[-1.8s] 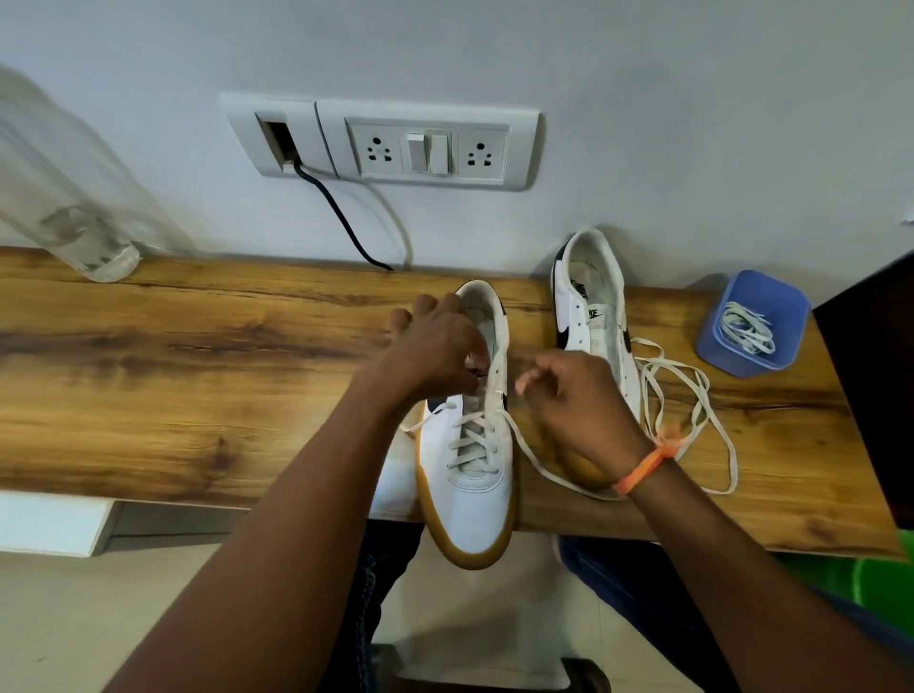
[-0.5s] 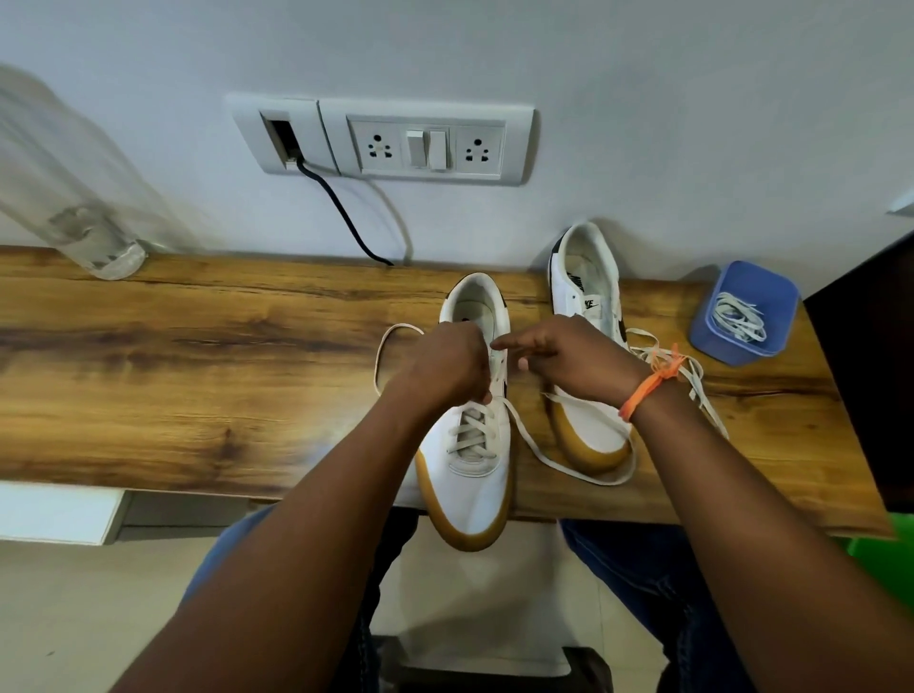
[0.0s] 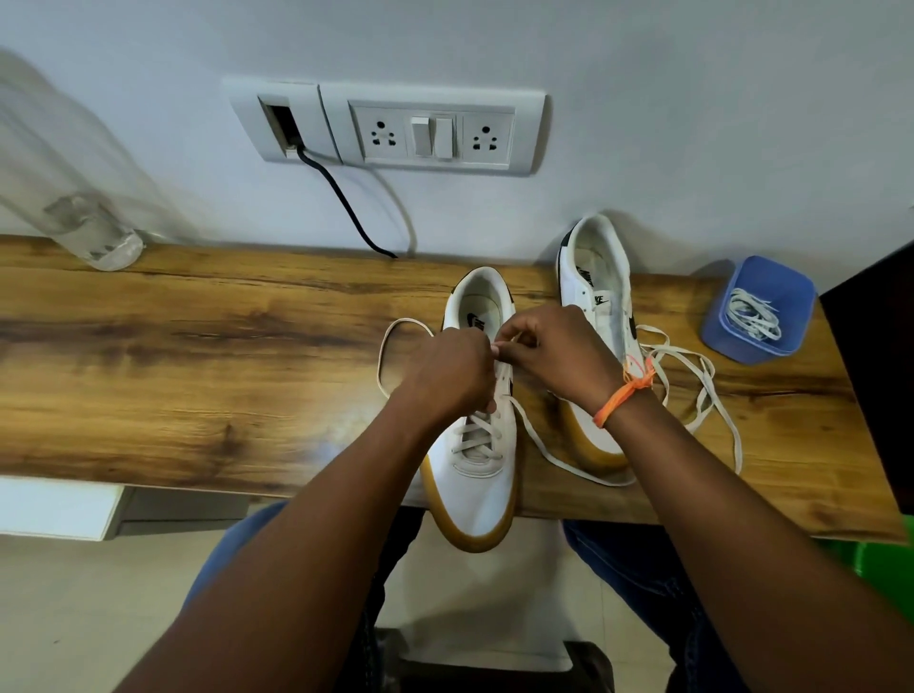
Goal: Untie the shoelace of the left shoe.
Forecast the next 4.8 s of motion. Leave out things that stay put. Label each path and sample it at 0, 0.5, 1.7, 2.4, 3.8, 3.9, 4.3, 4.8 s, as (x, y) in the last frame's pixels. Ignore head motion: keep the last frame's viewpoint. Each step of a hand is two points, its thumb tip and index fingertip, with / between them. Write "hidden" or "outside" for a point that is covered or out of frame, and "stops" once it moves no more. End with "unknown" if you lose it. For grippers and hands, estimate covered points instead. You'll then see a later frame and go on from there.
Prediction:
white sneaker with tan sole: (473, 423) (468, 412) (469, 417) (469, 412) (457, 416) (456, 416) (472, 411) (473, 410)
white shoelace: (480, 432) (471, 412) (476, 423) (477, 416) (462, 430) (462, 430) (477, 421) (483, 413)
left hand: (494, 394)/(485, 372) (414, 383)/(413, 382) (487, 395)/(492, 391) (481, 381)/(488, 376) (485, 341)/(446, 341) (475, 346)/(446, 339) (467, 351)/(450, 338) (465, 354)/(448, 339)
right hand: (488, 344)/(493, 348) (503, 345)/(500, 356) (504, 349)/(499, 354) (501, 350)/(499, 357) (456, 401)/(469, 399) (463, 404)/(472, 410) (494, 387)/(507, 383) (538, 370)/(532, 376)

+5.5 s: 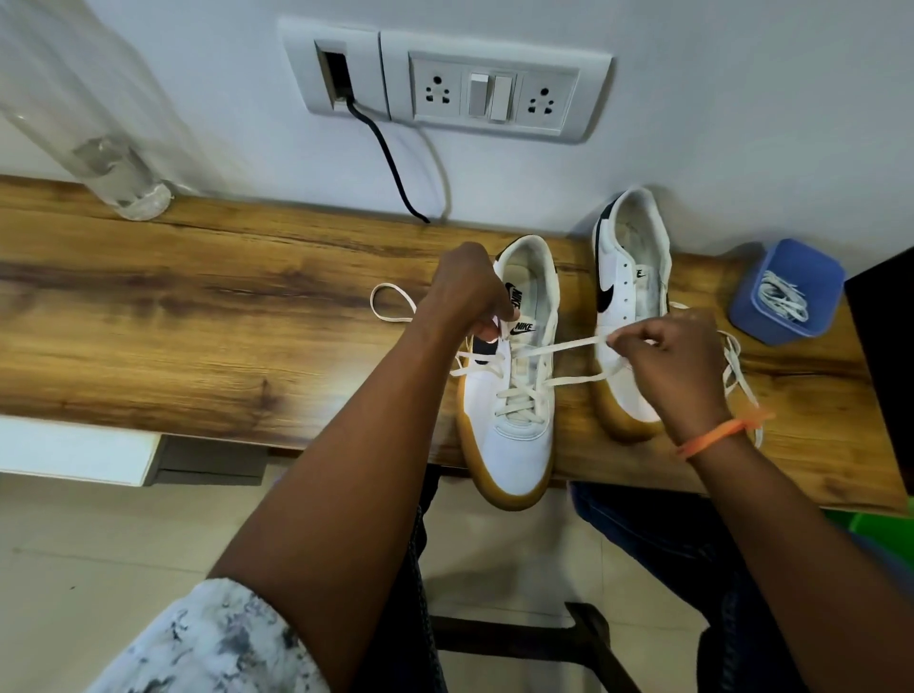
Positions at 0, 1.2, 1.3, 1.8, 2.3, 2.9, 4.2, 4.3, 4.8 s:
white shoelace: (524, 377) (520, 388) (519, 388) (530, 381) (517, 386) (526, 384) (510, 393) stops
right hand: (607, 331)/(602, 334) (536, 365)/(537, 363) (534, 366)/(534, 368) (579, 347)/(590, 350) (521, 383)/(511, 375) (600, 340)/(600, 328) (519, 385)/(522, 383) (526, 378)/(529, 381) (525, 391)/(523, 382)

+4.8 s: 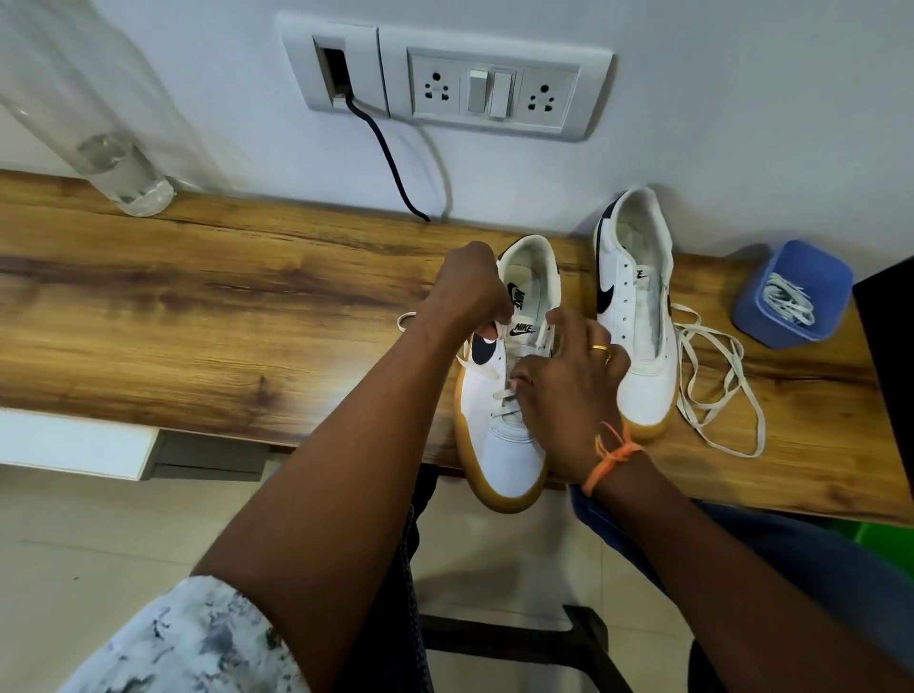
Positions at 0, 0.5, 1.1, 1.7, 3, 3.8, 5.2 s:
white shoelace: (507, 396) (529, 388) (533, 387) (536, 384) (520, 386) (525, 387) (541, 391)
left hand: (502, 321)/(492, 304) (500, 318)/(494, 304) (501, 317)/(495, 301) (500, 313)/(497, 303) (494, 302)/(495, 295) (526, 337)/(503, 326) (523, 375)/(520, 371)
right hand: (522, 392)/(520, 383) (567, 372)/(573, 357) (589, 356)/(592, 353) (606, 342)/(610, 349) (538, 366)/(541, 368) (536, 367)/(548, 365) (569, 323)/(533, 314)

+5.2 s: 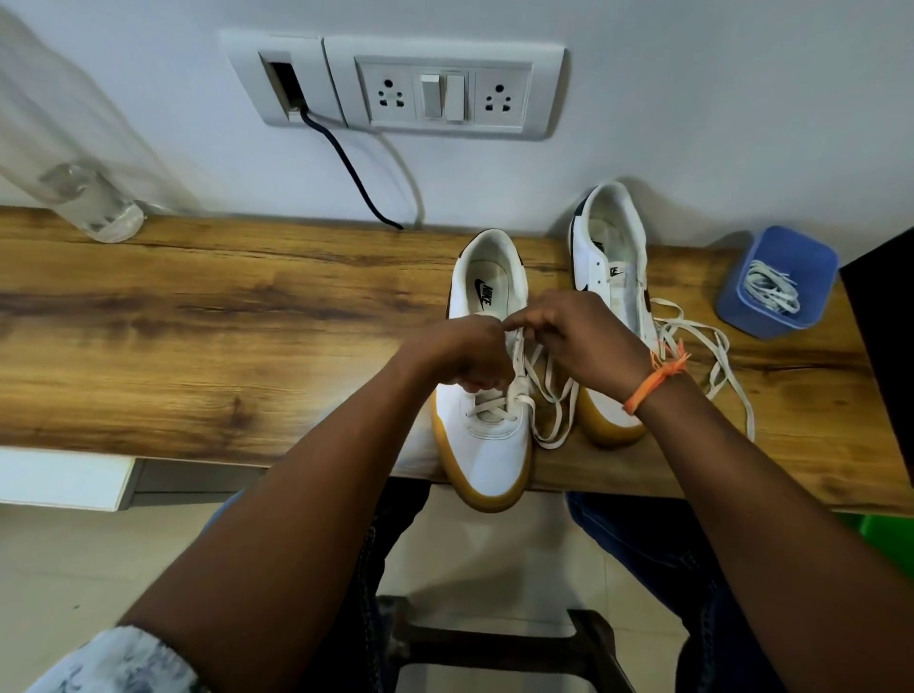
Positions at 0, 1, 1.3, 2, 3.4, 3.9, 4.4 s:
white sneaker with tan sole: (484, 393) (480, 373) (479, 373) (478, 374) (477, 382) (472, 372) (481, 367)
white shoelace: (516, 399) (509, 397) (513, 397) (501, 384) (500, 397) (487, 389) (497, 391)
left hand: (497, 383)/(493, 379) (414, 324)/(396, 326) (496, 337)/(492, 329) (420, 289)/(425, 283) (501, 372)/(496, 358) (470, 351)/(465, 354) (480, 355)/(475, 341)

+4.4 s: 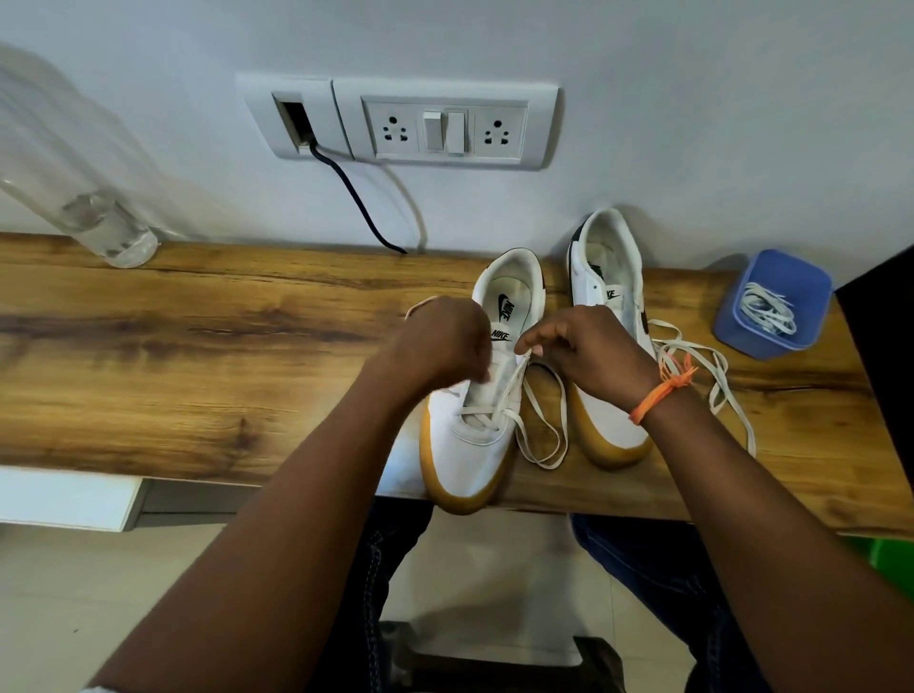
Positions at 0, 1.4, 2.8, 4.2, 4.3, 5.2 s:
white sneaker with tan sole: (481, 387) (485, 382) (491, 404) (486, 383) (486, 407) (491, 385)
white shoelace: (497, 412) (486, 403) (500, 415) (449, 405) (435, 411) (441, 401)
left hand: (481, 375)/(475, 363) (443, 371)/(425, 356) (494, 407)/(493, 389) (472, 366)/(480, 342) (492, 406)/(497, 388) (469, 377)/(453, 382)
right hand: (540, 346)/(517, 347) (513, 374)/(524, 359) (512, 374)/(525, 364) (517, 375)/(526, 362) (517, 375)/(527, 363) (536, 375)/(532, 372)

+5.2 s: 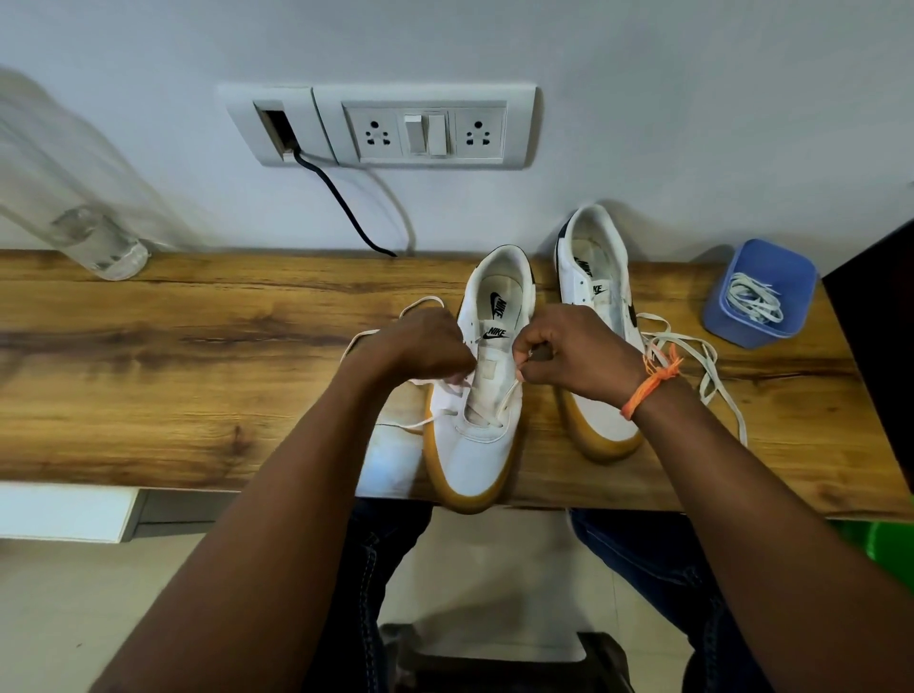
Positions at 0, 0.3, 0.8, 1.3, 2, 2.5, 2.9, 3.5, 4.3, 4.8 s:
white shoelace: (431, 402) (419, 382) (443, 413) (456, 413) (471, 408) (451, 411) (468, 415) (499, 402) (503, 398) (452, 404)
left hand: (459, 376)/(443, 382) (385, 400)/(387, 385) (476, 376)/(458, 350) (480, 380)/(462, 351) (488, 379)/(459, 358) stops
right hand: (525, 371)/(520, 369) (518, 369)/(511, 362) (472, 398)/(473, 400) (519, 405)/(526, 405) (521, 405)/(528, 394) (482, 403)/(482, 394) (525, 397)/(525, 384) (570, 388)/(579, 401) (556, 397)/(561, 384) (513, 393)/(517, 403)

